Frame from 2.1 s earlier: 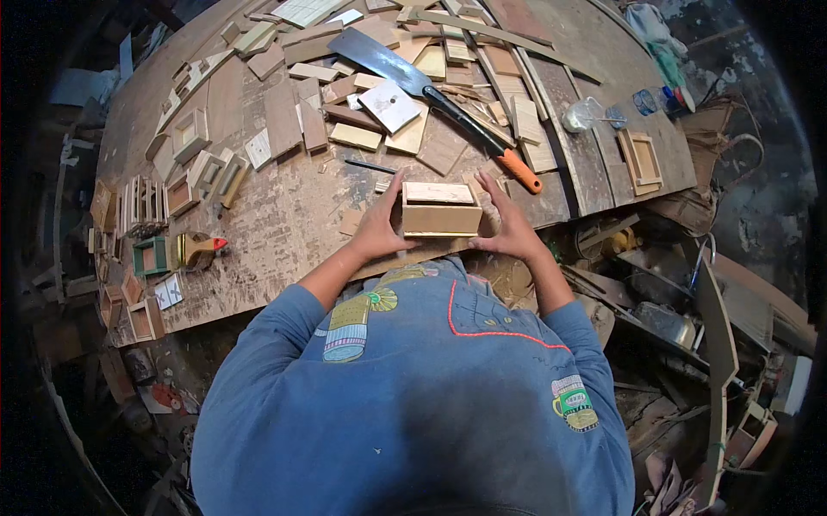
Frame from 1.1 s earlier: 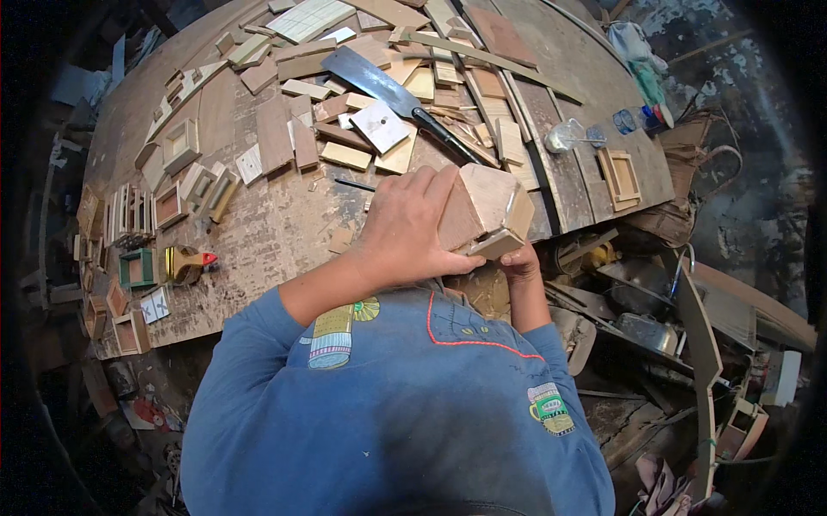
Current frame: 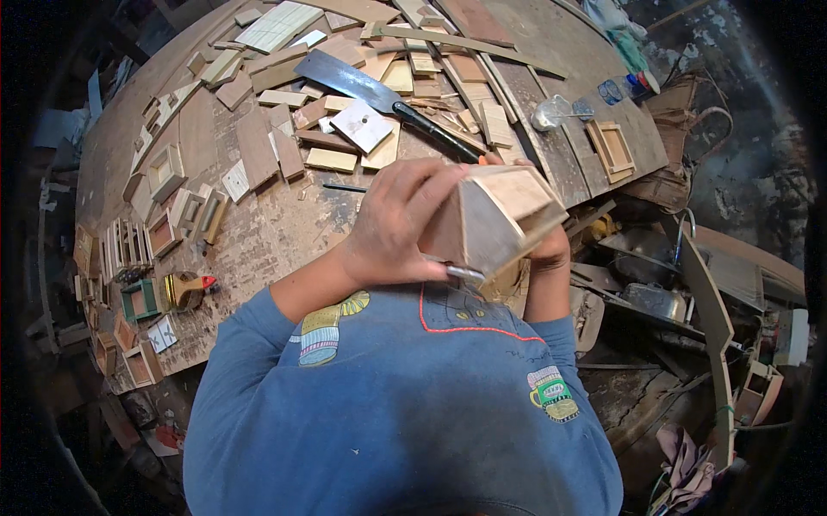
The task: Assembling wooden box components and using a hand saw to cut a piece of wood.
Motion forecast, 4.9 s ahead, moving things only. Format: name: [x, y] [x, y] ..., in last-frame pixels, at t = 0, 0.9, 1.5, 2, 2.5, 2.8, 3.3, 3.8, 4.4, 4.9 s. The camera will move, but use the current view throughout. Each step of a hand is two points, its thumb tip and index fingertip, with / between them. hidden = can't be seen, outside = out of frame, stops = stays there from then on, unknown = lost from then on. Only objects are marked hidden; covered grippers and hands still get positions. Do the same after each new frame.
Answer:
small house-shaped wooden box: [494, 219] [443, 220] [416, 230] [416, 237] [310, 240] [308, 253] [306, 247] [306, 252] [304, 245] [304, 245]
small striped wood block: [366, 210] [366, 210] [366, 210] [366, 210] [366, 210] [366, 210] [418, 225] [444, 231] stops
thin pale wood strip: hidden hidden hidden hidden hidden hidden hidden hidden [424, 109] [402, 180]
left hand: [451, 263]/[464, 170] [422, 233]/[403, 201] [388, 233]/[383, 201] [385, 245]/[381, 203] [284, 229]/[308, 193] [286, 235]/[312, 205] [284, 229]/[301, 183] [281, 231]/[283, 194] [269, 210]/[262, 185] [401, 175]/[408, 180]
right hand: [515, 248]/[508, 161] [471, 217]/[456, 227] [448, 231]/[474, 203] [461, 203]/[452, 209] [437, 212]/[432, 211] [388, 213]/[388, 199] [429, 231]/[427, 217] [453, 130]/[447, 121] [439, 118]/[435, 117] [426, 192]/[418, 179]

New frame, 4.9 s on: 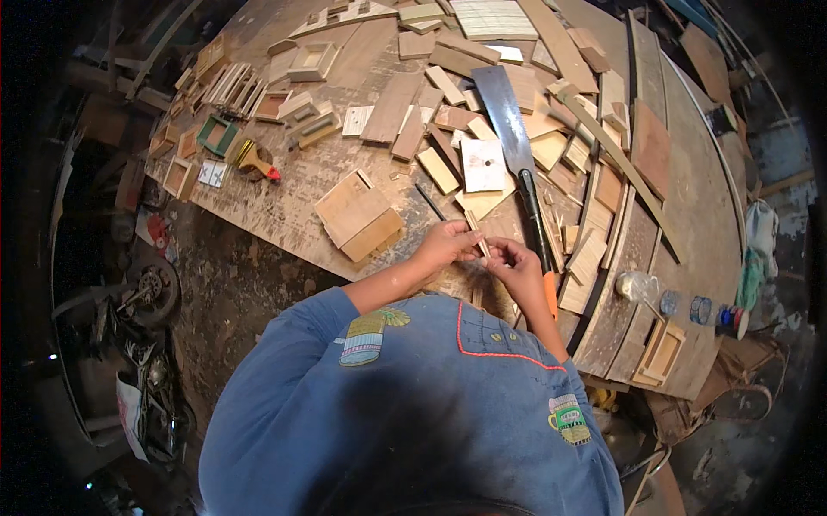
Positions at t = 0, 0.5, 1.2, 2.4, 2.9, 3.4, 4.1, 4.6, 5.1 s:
hand saw with black and orange handle: [525, 178] [525, 178] [525, 178] [525, 178] [525, 178] [525, 178] [525, 178] [515, 139] [554, 157]
white square board with a hole: [482, 165] [482, 165] [482, 165] [482, 165] [482, 165] [482, 165] [482, 165] [478, 164] [519, 143]
thin pale wood strip: [477, 233] [480, 239] [479, 228] [488, 244] [489, 238] [490, 250] [498, 253] hidden hidden
left hand: [479, 230]/[482, 237] [484, 235]/[486, 239] [486, 237]/[484, 229] [486, 259]/[491, 246] [487, 255]/[494, 240] [483, 259]/[490, 258] [480, 263]/[484, 250] [467, 255]/[468, 243] [431, 253]/[433, 237]
right hand: [485, 260]/[489, 244] [497, 267]/[496, 256] [501, 254]/[499, 246] [495, 269]/[499, 263] [496, 269]/[505, 265] [517, 268]/[513, 259] [505, 265]/[500, 267] [489, 183]/[496, 149] [508, 167]/[495, 148]

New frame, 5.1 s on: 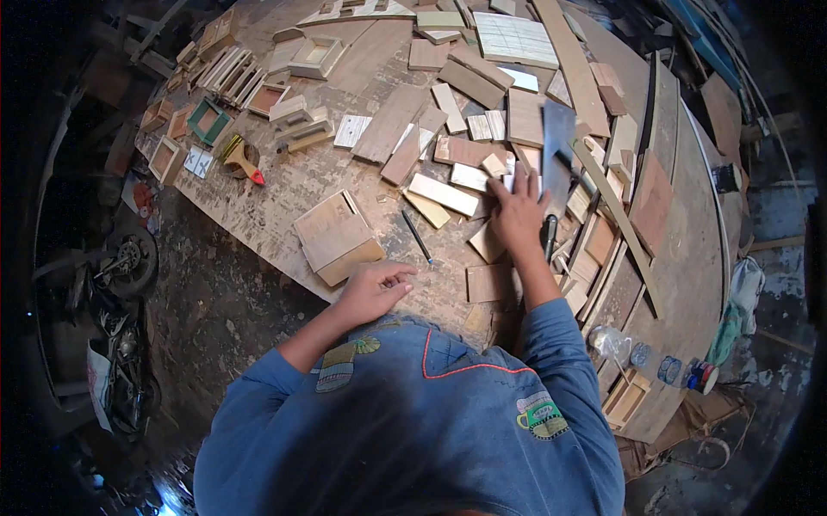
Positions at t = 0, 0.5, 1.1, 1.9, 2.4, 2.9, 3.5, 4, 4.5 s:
hand saw with black and orange handle: [553, 206] [573, 212] [576, 222] stops
white square board with a hole: [519, 184] [554, 161] [552, 196] stops
wide pale yellow board: [488, 240] [492, 220] [491, 217] [506, 218] stops
left hand: [410, 289]/[414, 271] [394, 287]/[400, 273] [321, 240]/[322, 219] [319, 240]/[304, 210] [320, 240]/[307, 209] [306, 241]/[306, 208] [318, 243]/[310, 210] [313, 245]/[308, 212] [296, 247]/[306, 214]
right hand: [504, 205]/[494, 183] [520, 191]/[516, 171] [486, 238]/[498, 194] [359, 224]/[369, 203] [362, 223]/[371, 199] [383, 199]/[374, 203] [370, 218]/[372, 208] [395, 209]/[398, 204] [446, 238]/[451, 222]

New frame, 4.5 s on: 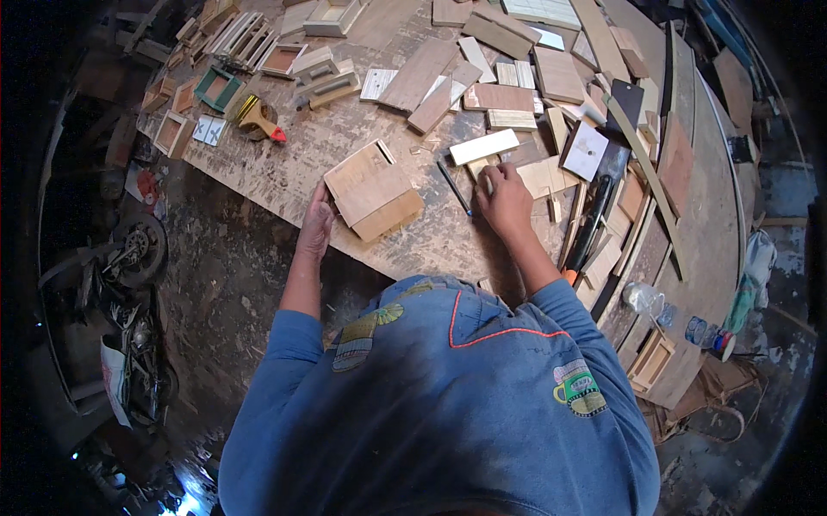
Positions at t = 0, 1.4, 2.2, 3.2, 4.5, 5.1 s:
small striped wood block: hidden [487, 288] [487, 288] [499, 245] [492, 251] [498, 244]
left hand: [325, 205]/[331, 174] [359, 253]/[326, 203] [402, 264]/[407, 248] [489, 248]/[488, 245] [462, 267]/[469, 257] [439, 244]/[451, 237]
right hand: [482, 191]/[486, 175] [461, 243]/[460, 225] [546, 213]/[542, 217] [525, 282]/[534, 267] [484, 253]/[492, 246] [572, 251]/[594, 241]

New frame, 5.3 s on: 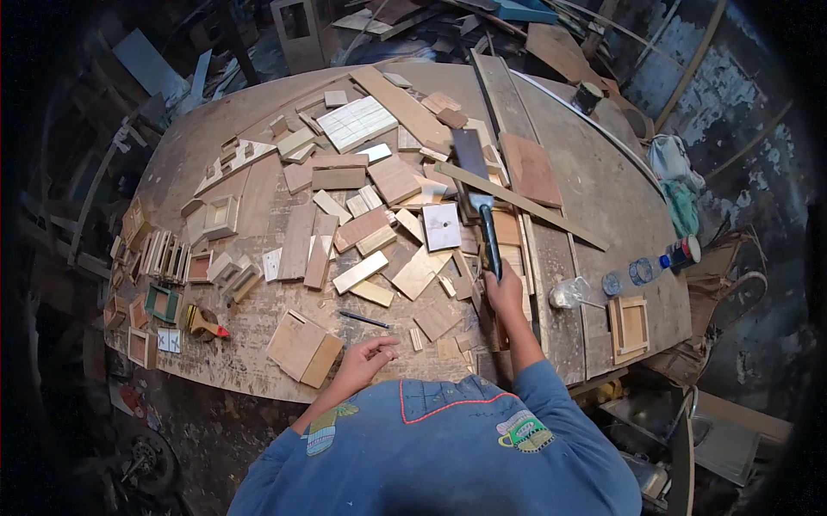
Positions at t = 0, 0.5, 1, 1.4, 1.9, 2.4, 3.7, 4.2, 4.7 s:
hand saw with black and orange handle: [485, 213] [507, 178] stops
white square board with a hole: [442, 226] [442, 226] [387, 235] stops
short tan wood stick: hidden hidden [402, 220] [399, 212] [404, 251] [398, 294] [411, 356] [403, 308] [434, 290]
left hand: [390, 353]/[396, 343] [386, 354]/[391, 342] [400, 340]/[404, 331] [398, 337]/[401, 327] [390, 283]/[386, 267] [380, 276]/[389, 275] [409, 359]/[404, 357] [397, 319]/[394, 307] [425, 275]/[433, 268]
right hand: [491, 274]/[497, 262] [470, 223]/[485, 210] [404, 239]/[409, 220] [404, 222]/[411, 216] [421, 271]/[415, 263] [420, 324]/[414, 298] [418, 354]/[422, 352] [477, 265]/[488, 269] [446, 297]/[444, 311]

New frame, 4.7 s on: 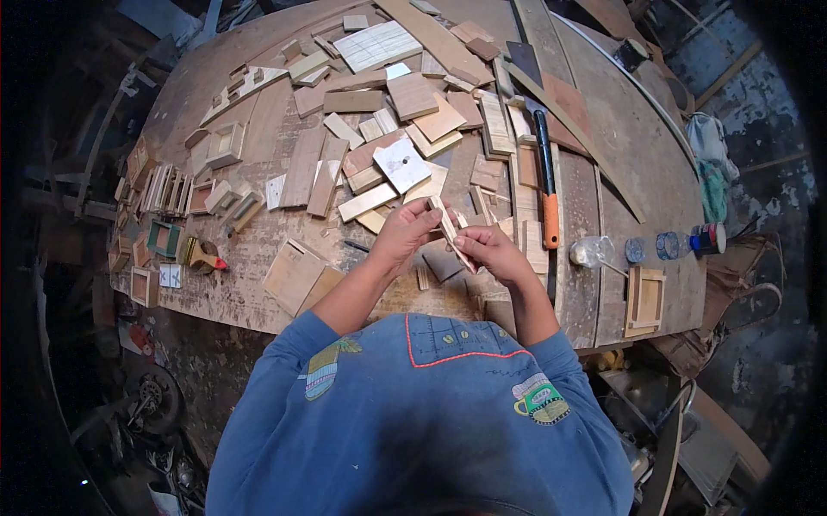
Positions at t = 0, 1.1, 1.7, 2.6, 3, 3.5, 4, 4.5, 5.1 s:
short tan wood stick: [446, 227] [426, 230] [437, 239] [417, 251] hidden hidden hidden hidden hidden
long flat wood strip: hidden hidden hidden [324, 48] [324, 48] [324, 48] [324, 48] [325, 45] [355, 54]
thick pinkish-brown wood slab: [412, 95] [412, 95] [412, 95] [404, 88] [428, 80] [438, 74] stops
left hand: [437, 209]/[447, 203] [418, 226]/[425, 216] [435, 250]/[437, 230] [408, 271]/[409, 270] [420, 280]/[421, 276] [414, 274]/[418, 272] [415, 278]/[426, 275] [412, 265]/[418, 261] [428, 278]/[423, 267]
right hand: [458, 237]/[455, 251] [448, 247]/[436, 255] [445, 242]/[442, 226] [398, 122]/[411, 92] [419, 97]/[423, 69] [342, 64]/[345, 60] [354, 56]/[357, 57] [341, 61]/[347, 58] [396, 79]/[398, 78]

